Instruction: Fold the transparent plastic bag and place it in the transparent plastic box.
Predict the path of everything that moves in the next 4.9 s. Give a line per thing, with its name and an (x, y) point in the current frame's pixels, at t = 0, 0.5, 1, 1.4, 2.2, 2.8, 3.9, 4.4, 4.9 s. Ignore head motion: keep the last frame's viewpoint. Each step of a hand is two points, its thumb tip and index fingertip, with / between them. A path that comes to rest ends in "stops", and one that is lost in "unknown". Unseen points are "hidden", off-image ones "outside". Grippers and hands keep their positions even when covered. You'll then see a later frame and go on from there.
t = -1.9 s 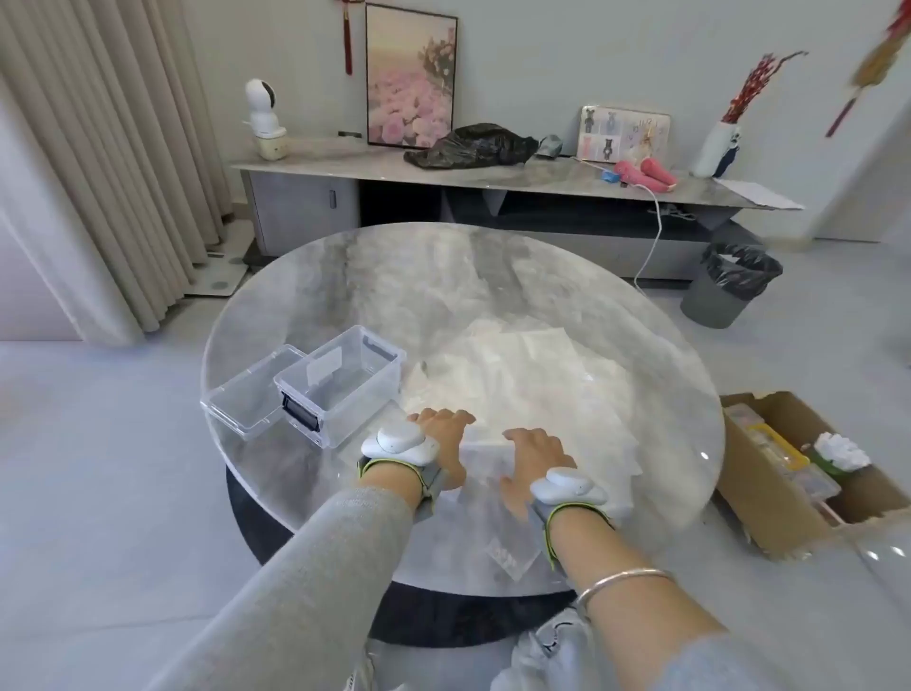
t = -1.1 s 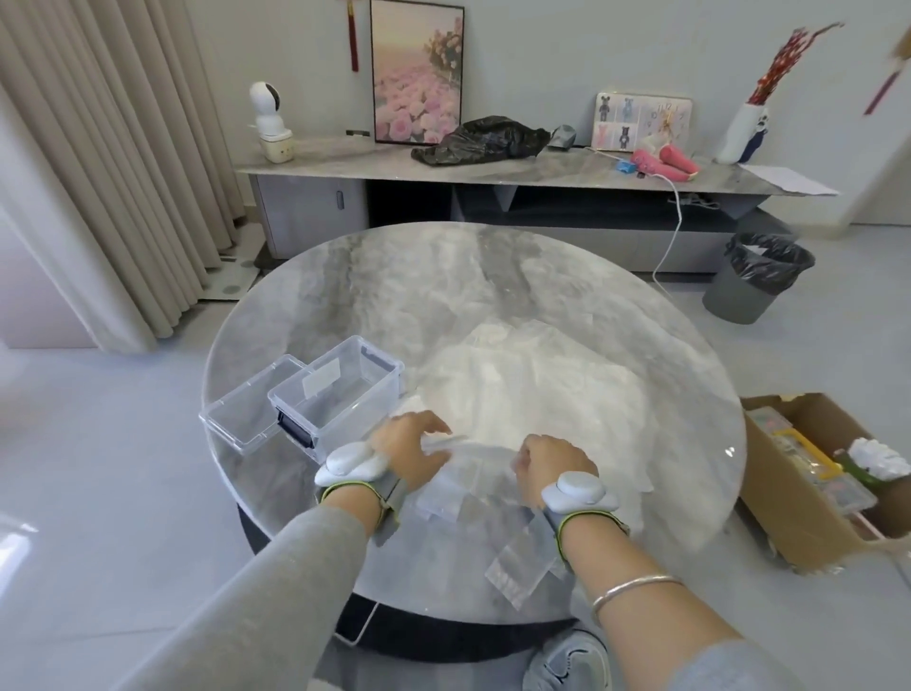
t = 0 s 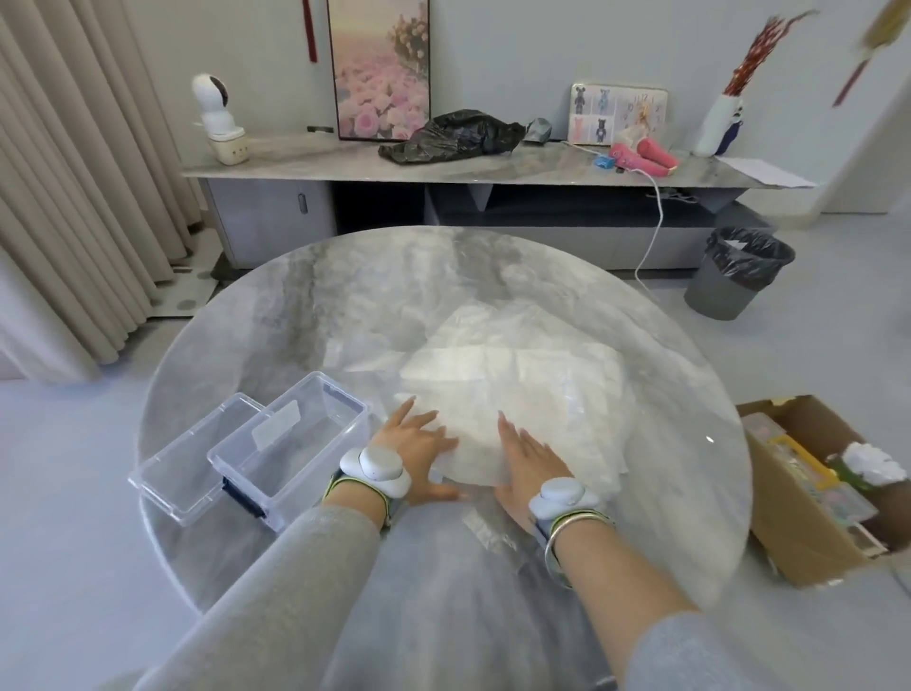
transparent plastic bag: (505, 425) (478, 501) (453, 547) (447, 554) (440, 577) (452, 563) (478, 597) (450, 591) (470, 585)
left hand: (466, 491)/(460, 429) (408, 555)/(403, 542) (362, 587)/(324, 566) (333, 581)/(322, 556) (383, 675)/(392, 582) (393, 646)/(404, 583) (332, 596)/(380, 577) (373, 630)/(400, 587) (385, 623)/(414, 600)
right hand: (496, 476)/(502, 410) (516, 568)/(511, 559) (527, 590)/(553, 606) (551, 598)/(561, 607) (476, 687)/(509, 576) (535, 664)/(518, 623) (490, 677)/(506, 642) (481, 647)/(492, 608) (491, 577)/(514, 569)

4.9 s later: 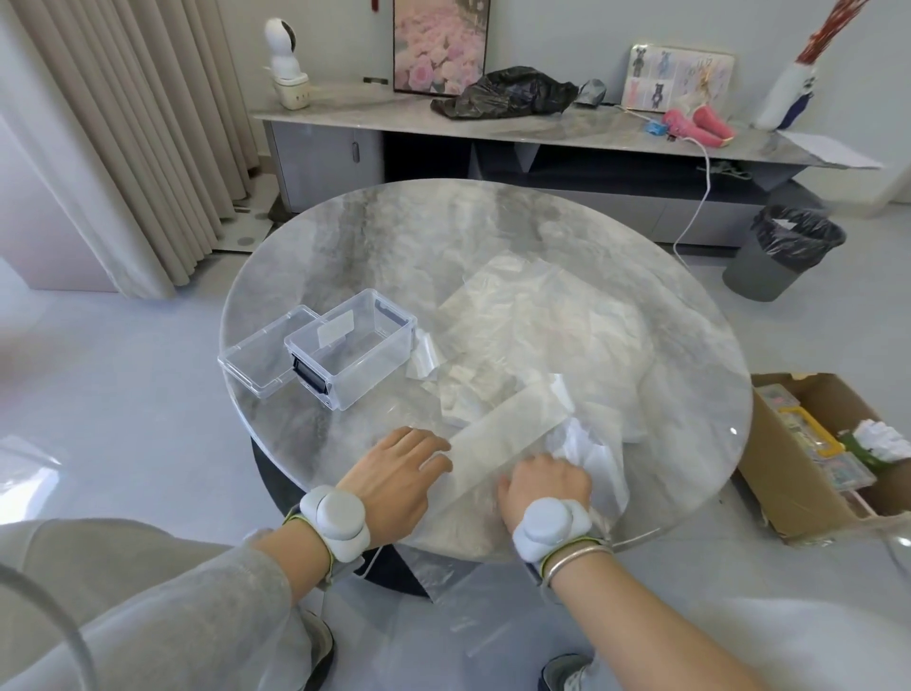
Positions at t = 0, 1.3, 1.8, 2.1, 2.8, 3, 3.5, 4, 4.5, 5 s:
transparent plastic bag: (487, 467) (469, 475) (473, 455) (467, 453) (485, 454) (487, 457) (481, 461) (481, 463) (468, 455) (476, 459)
left hand: (417, 483)/(440, 471) (433, 492)/(462, 452) (443, 471)/(470, 438) (434, 483)/(448, 448) (404, 508)/(428, 483) (394, 469)/(410, 457) (382, 451)/(389, 436) (375, 446)/(380, 431) (352, 444)/(350, 424) (374, 446)/(386, 416)
right hand: (505, 464)/(525, 465) (469, 379)/(489, 359) (465, 357)/(480, 321) (459, 440)/(469, 418) (496, 501)/(481, 497) (489, 489)/(486, 472) (522, 491)/(544, 471) (579, 489)/(574, 461) (575, 474)/(572, 422) (587, 463)/(596, 438)

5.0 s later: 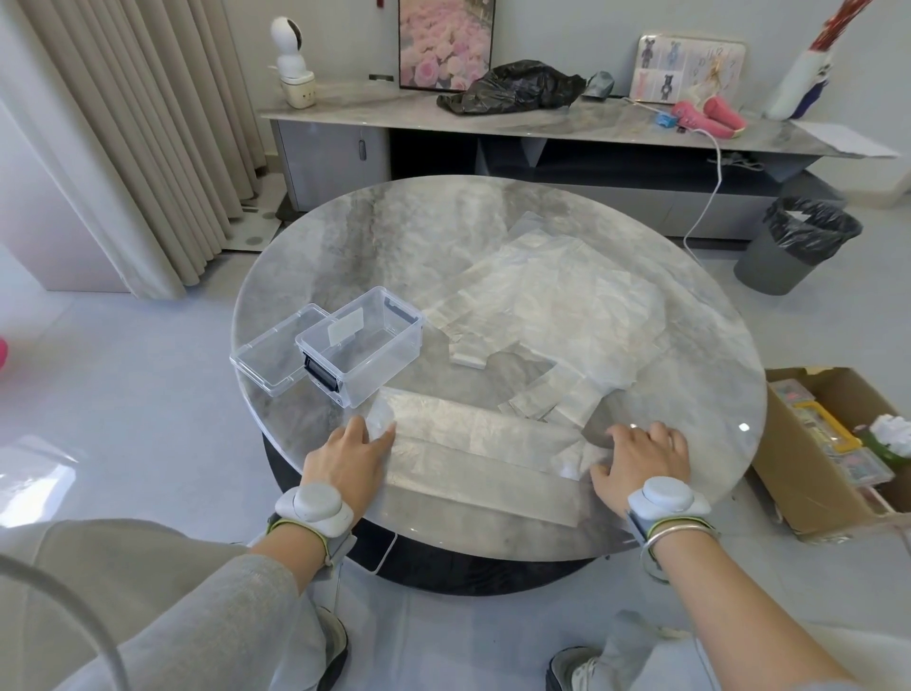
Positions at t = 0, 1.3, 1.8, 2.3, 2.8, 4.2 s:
left hand: (384, 443)/(396, 413) (378, 464)/(386, 434) (418, 494)/(438, 460) (408, 461)/(417, 459) (393, 435)/(394, 415) (453, 482)/(455, 468)
right hand: (599, 459)/(608, 434) (501, 528)/(485, 474) (557, 501)/(516, 468) (559, 525)/(537, 490) (554, 451)/(564, 423) (532, 504)/(550, 493)

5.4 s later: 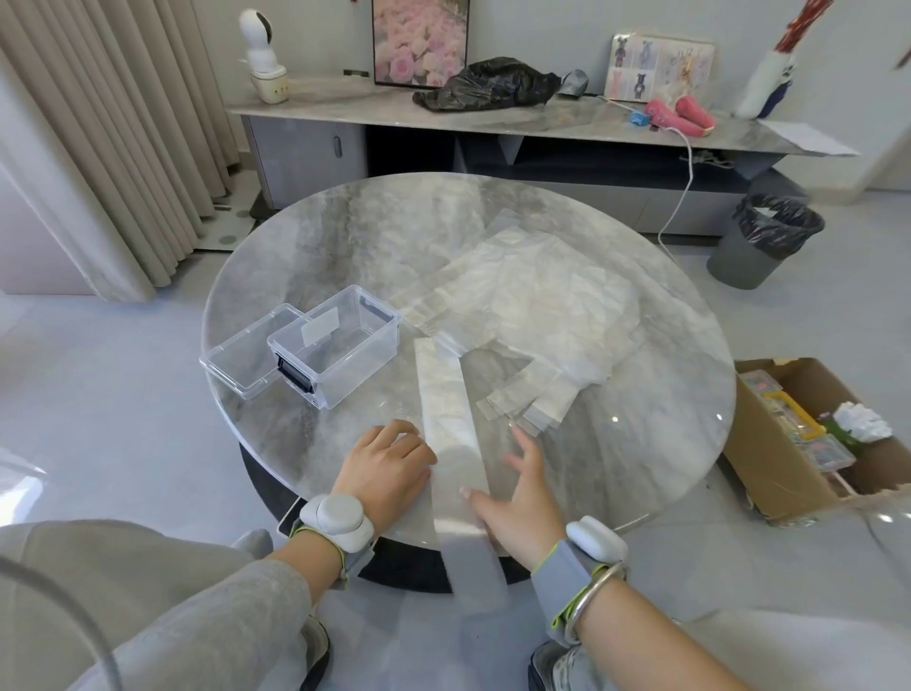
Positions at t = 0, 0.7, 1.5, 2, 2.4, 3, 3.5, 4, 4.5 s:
transparent plastic bag: (455, 456) (449, 430) (446, 426) (439, 423) (437, 427) (458, 439) (451, 449) (442, 452) (437, 452)
left hand: (418, 475)/(428, 467) (436, 518)/(430, 471) (442, 516)/(438, 494) (423, 506)/(438, 484) (411, 514)/(434, 486) (417, 473)/(413, 482) (421, 463)/(417, 479) (421, 458)/(404, 487) (417, 459)/(400, 457)
right hand: (460, 486)/(507, 419) (473, 413)/(452, 427) (454, 461)/(456, 439) (479, 517)/(463, 502) (460, 497)/(453, 498) (466, 476)/(448, 472) (459, 457)/(465, 473) (448, 492)/(465, 470) (446, 484)/(459, 462)

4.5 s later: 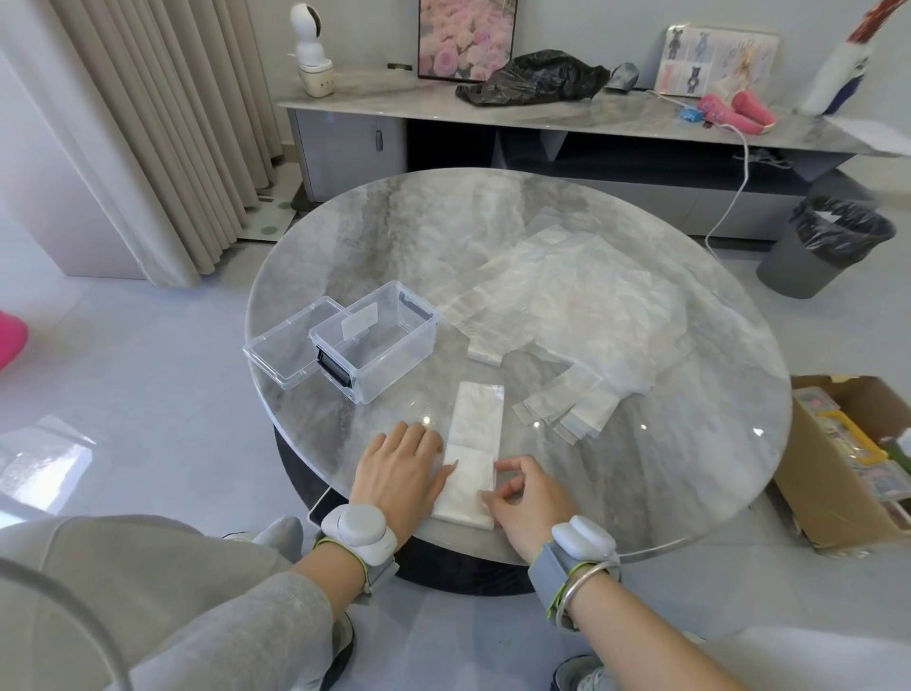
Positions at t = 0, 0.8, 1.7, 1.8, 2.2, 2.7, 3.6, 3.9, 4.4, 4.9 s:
transparent plastic bag: (471, 454) (476, 444) (471, 444) (472, 442) (470, 448) (469, 446) (450, 453) (461, 454) (451, 469) (453, 453)
left hand: (451, 461)/(433, 457) (460, 491)/(465, 445) (421, 482)/(453, 435) (422, 489)/(453, 449) (431, 466)/(449, 460) (442, 460)/(455, 462) (431, 449)/(412, 462) (447, 466)/(450, 419) (449, 471)/(446, 430) (432, 466)/(437, 426)
right hand: (478, 488)/(493, 466) (479, 558)/(472, 493) (506, 478)/(476, 458) (503, 474)/(475, 458) (502, 483)/(472, 467) (487, 496)/(479, 464) (469, 454)/(472, 422) (467, 452)/(470, 424) (465, 479)/(459, 445) (469, 508)/(448, 468)

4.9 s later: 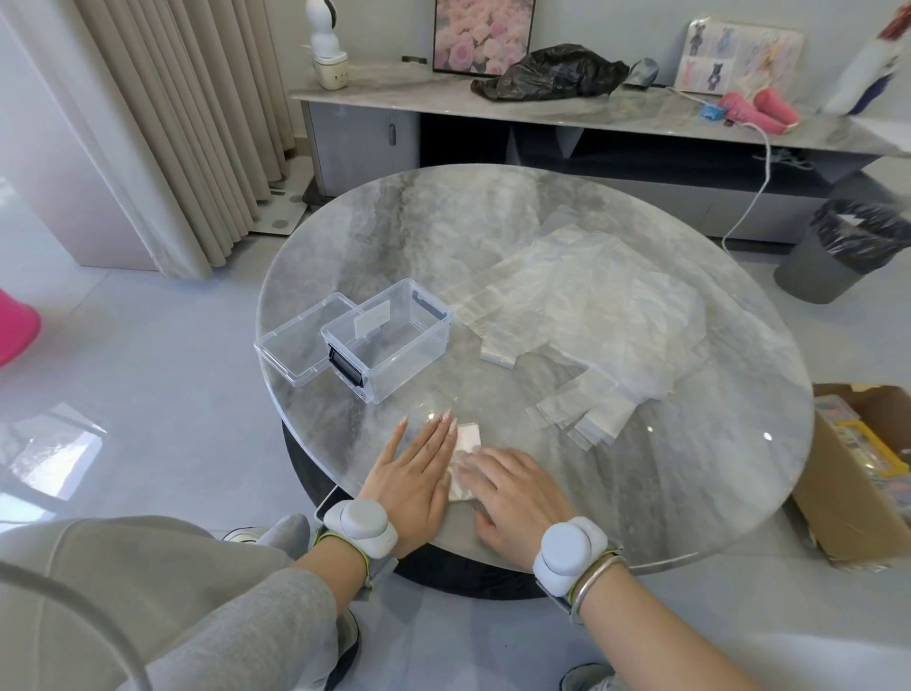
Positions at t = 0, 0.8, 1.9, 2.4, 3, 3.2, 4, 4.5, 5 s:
transparent plastic bag: (464, 456) (475, 473) (479, 477) (482, 486) (483, 443) (485, 432) (489, 434) (483, 408) (434, 424)
transparent plastic box: (386, 339) (386, 339) (386, 339) (386, 339) (386, 339) (386, 339) (375, 321) (417, 383) (438, 418)
left hand: (442, 469)/(448, 428) (450, 475)/(456, 474) (461, 464)/(442, 477) (475, 472)/(473, 437) (479, 436)/(469, 440) (479, 433)/(472, 442) (356, 364)/(347, 295) (402, 403)/(417, 394) (429, 460)/(413, 385)
right hand: (479, 512)/(459, 471) (494, 480)/(485, 478) (491, 478)/(502, 455) (491, 484)/(495, 463) (501, 440)/(519, 429) (494, 439)/(491, 440) (505, 430)/(504, 432) (499, 405)/(500, 407) (447, 424)/(441, 421)

